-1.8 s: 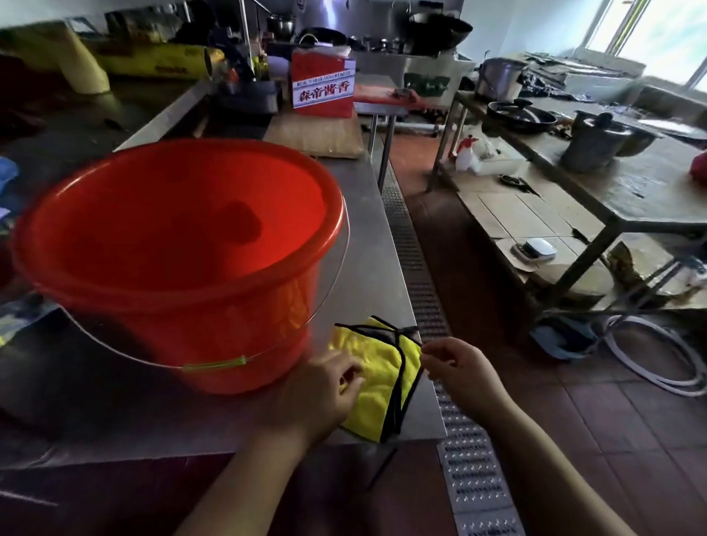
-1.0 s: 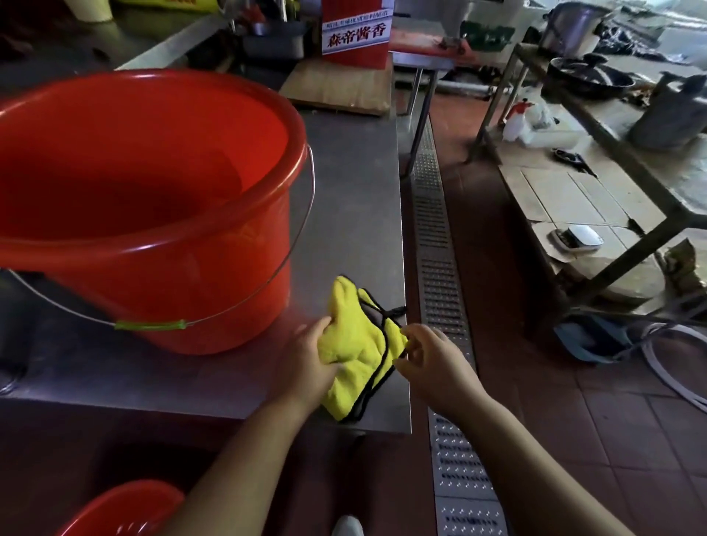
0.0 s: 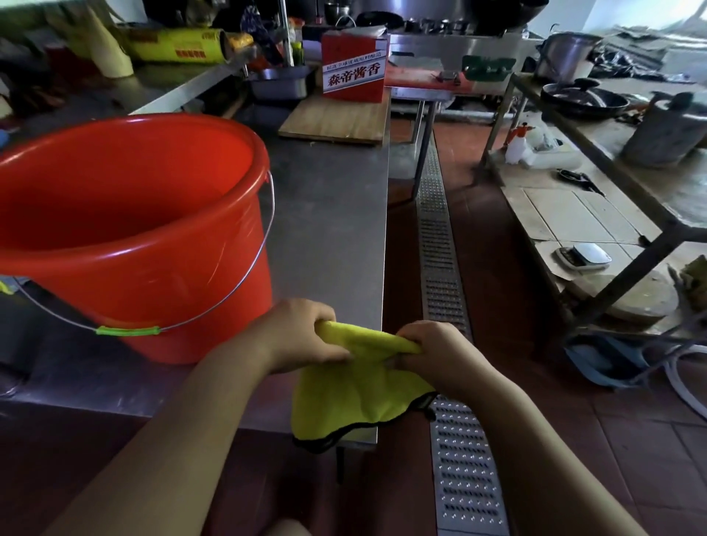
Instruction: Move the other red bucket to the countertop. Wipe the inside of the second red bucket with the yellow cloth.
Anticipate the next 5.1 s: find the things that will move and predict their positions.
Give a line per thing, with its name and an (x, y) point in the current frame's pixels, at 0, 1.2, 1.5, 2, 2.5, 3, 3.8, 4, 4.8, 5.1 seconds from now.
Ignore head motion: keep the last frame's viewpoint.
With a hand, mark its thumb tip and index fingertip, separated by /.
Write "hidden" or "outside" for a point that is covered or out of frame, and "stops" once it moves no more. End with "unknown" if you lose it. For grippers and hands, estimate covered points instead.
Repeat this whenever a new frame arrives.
red plastic bucket: (138, 238) (138, 238) (138, 238) (138, 238) (163, 240) (164, 221) (196, 216) (197, 222) (219, 203) (228, 201)
yellow cloth with black trim: (356, 381) (339, 142) (221, 30) (85, 136) (120, 186) (119, 178) (152, 280) (140, 315) (203, 296) (200, 289)
left hand: (347, 356)/(326, 344) (324, 150)/(305, 120) (202, 102)/(210, 41) (22, 125)/(26, 98) (47, 183)/(16, 140) (7, 152)/outside (27, 177)/outside (17, 191)/outside (59, 135)/(10, 89) (65, 110)/(3, 66)
right hand: (384, 360)/(391, 349) (354, 122)/(343, 133) (190, 76)/(220, 0) (90, 125)/(101, 87) (128, 188)/(117, 147) (130, 183)/(133, 141) (160, 274)/(156, 228) (140, 325)/(140, 298) (201, 355)/(188, 308) (212, 372)/(205, 313)

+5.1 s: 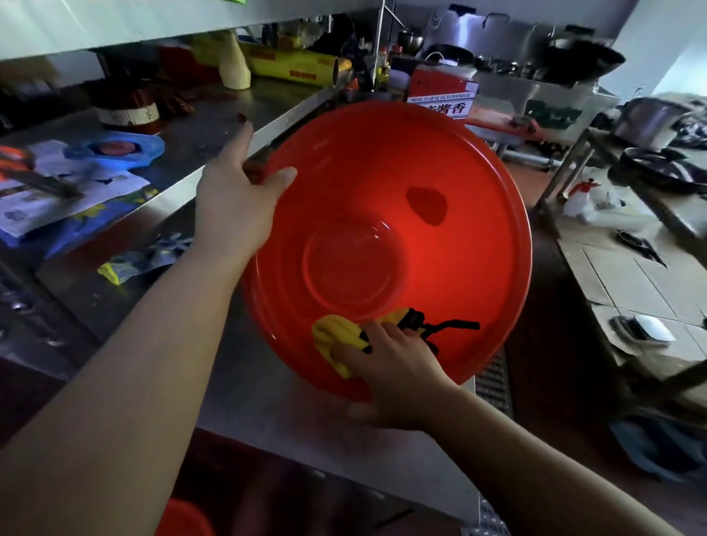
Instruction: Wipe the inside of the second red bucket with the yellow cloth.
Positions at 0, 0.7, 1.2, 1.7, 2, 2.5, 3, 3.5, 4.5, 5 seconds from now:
red plastic bucket: (383, 252) (385, 220) (396, 256) (426, 258) (438, 268) (423, 239) (423, 245) (429, 256) (440, 256) (432, 256)
yellow cloth with black trim: (351, 340) (375, 270) (356, 340) (352, 319) (390, 330) (382, 317) (365, 328) (362, 340) (376, 307) (363, 333)
left hand: (293, 160)/(244, 111) (281, 209)/(267, 225) (284, 196)/(272, 196) (313, 284)/(318, 301) (315, 275)/(316, 299) (316, 237)/(314, 257) (309, 231)/(288, 245) (305, 243)/(293, 242) (308, 253)/(292, 249) (308, 250)/(291, 240)
right hand: (357, 432)/(347, 363) (367, 290)/(366, 258) (343, 405)/(337, 335) (325, 362)/(341, 302) (378, 338)/(375, 303) (380, 333)/(378, 305) (358, 386)/(360, 298) (348, 363)/(347, 304) (375, 318)/(381, 294) (357, 345)/(360, 318)

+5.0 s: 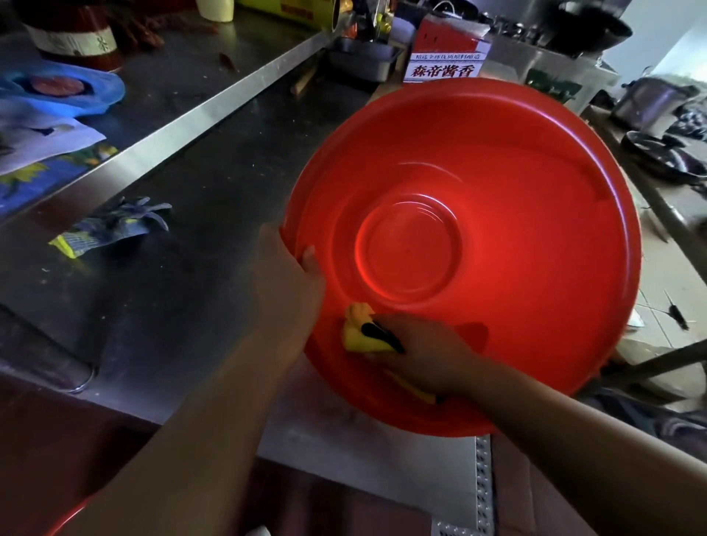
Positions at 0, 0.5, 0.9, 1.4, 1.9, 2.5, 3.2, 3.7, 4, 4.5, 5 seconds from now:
red plastic bucket: (455, 254) (461, 254) (454, 245) (453, 245) (476, 246) (473, 244) (472, 254) (495, 267) (490, 269) (484, 269) (490, 265)
yellow cloth with black trim: (370, 337) (379, 311) (377, 304) (406, 343) (411, 336) (427, 340) (445, 372) (411, 323) (408, 316) (438, 393) (414, 324)
left hand: (312, 242)/(290, 227) (322, 241)/(297, 219) (312, 238)/(286, 219) (323, 231)/(295, 195) (360, 340)/(365, 309) (352, 301)/(361, 301) (335, 356)/(350, 357) (378, 361)/(359, 374) (351, 369)/(353, 378) (350, 370)/(355, 378) (361, 369)/(359, 380)
right hand: (364, 353)/(365, 318) (372, 327)/(377, 294) (381, 314)/(378, 292) (403, 429)/(401, 322) (411, 404)/(414, 326) (421, 409)/(440, 329) (455, 409)/(435, 350) (400, 341)/(407, 311) (417, 332)/(402, 306) (455, 427)/(426, 370) (421, 339)/(409, 313)

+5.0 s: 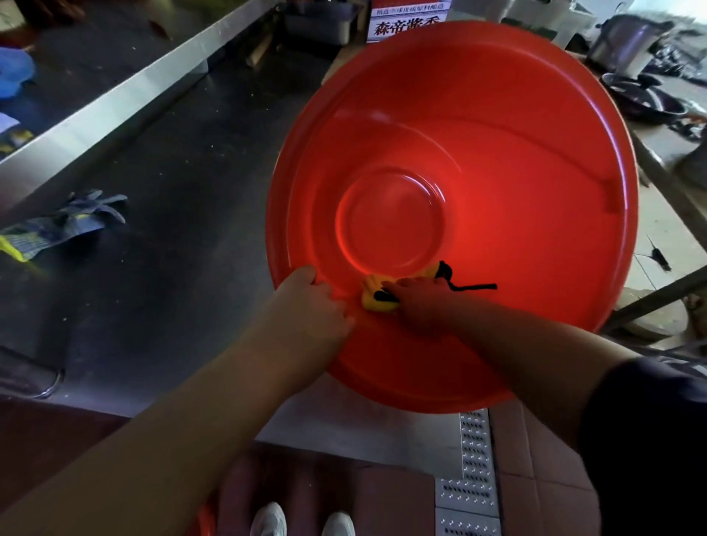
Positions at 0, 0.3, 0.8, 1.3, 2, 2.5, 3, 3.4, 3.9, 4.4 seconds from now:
red plastic bucket: (445, 217) (444, 217) (425, 203) (396, 198) (414, 190) (418, 196) (422, 203) (436, 212) (405, 188) (405, 198)
yellow cloth with black trim: (389, 291) (388, 284) (435, 329) (372, 321) (397, 301) (369, 272) (395, 329) (376, 276) (401, 304) (386, 313)
left hand: (323, 337)/(324, 349) (328, 313)/(323, 337) (306, 325)/(313, 335) (268, 273)/(269, 279) (324, 296)/(326, 293) (290, 291)/(283, 312) (280, 307)/(284, 314) (301, 287)/(294, 311) (305, 274)/(307, 273) (288, 247)/(294, 250)
right hand: (396, 305)/(383, 280) (401, 291)/(382, 279) (449, 378)/(419, 307) (380, 387)/(379, 316) (402, 317)/(387, 281) (381, 276)/(368, 269) (412, 340)/(383, 310) (388, 281)/(374, 271) (418, 320)/(389, 288) (413, 373)/(402, 306)

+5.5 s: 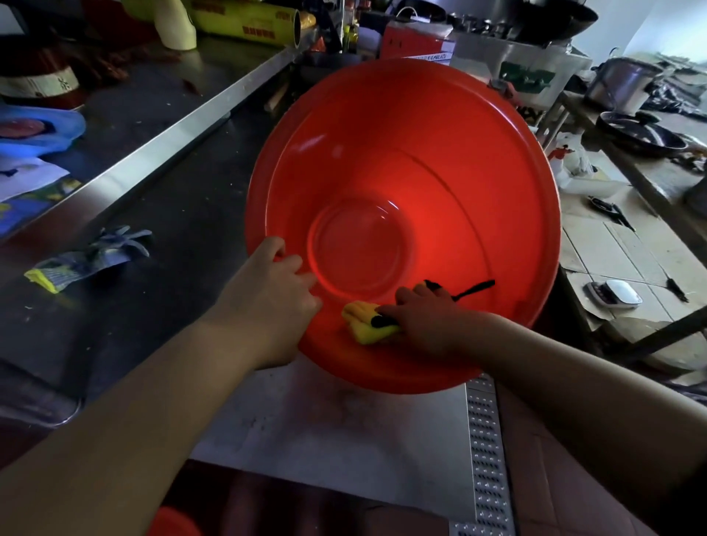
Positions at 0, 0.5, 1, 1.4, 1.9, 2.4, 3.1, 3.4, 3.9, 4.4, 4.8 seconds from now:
red plastic bucket: (398, 227) (415, 235) (418, 239) (425, 244) (406, 233) (413, 242) (391, 237) (398, 243) (400, 239) (389, 231) (400, 237)
yellow cloth with black trim: (376, 319) (364, 304) (408, 358) (375, 314) (374, 312) (414, 361) (350, 344) (377, 363) (351, 300) (371, 331) (351, 306)
left hand: (308, 319)/(316, 306) (290, 323)/(287, 330) (322, 314)/(327, 307) (304, 318)/(293, 338) (292, 319)/(295, 324) (289, 339)/(295, 330) (266, 326)/(264, 329) (296, 317)/(298, 306) (291, 290)/(276, 316) (282, 293)/(293, 292) (285, 300)/(286, 311)
right hand: (381, 332)/(372, 305) (377, 313)/(370, 302) (424, 384)/(399, 349) (388, 315)/(377, 307) (389, 311)/(373, 307) (434, 426)/(406, 343) (349, 417)/(355, 341) (390, 402)/(379, 353) (365, 309)/(353, 299) (405, 333)/(371, 327) (368, 307)/(358, 302)

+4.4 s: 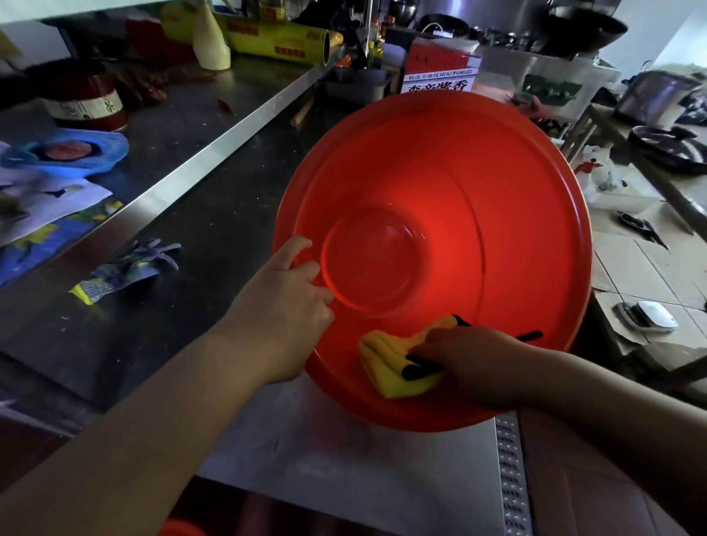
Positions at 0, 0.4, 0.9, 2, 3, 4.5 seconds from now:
red plastic bucket: (426, 260) (438, 267) (418, 254) (443, 259) (477, 276) (481, 266)
yellow cloth with black trim: (401, 359) (377, 327) (380, 330) (408, 365) (443, 383) (425, 327)
left hand: (316, 321)/(325, 319) (319, 328)/(318, 339) (314, 322)/(323, 319) (325, 348)/(327, 342) (344, 353)/(344, 359) (359, 331)/(350, 347)
right hand: (438, 363)/(401, 354) (394, 329)/(384, 323) (401, 328)/(388, 326) (415, 434)/(426, 353) (464, 420)/(444, 367) (441, 334)/(428, 318)

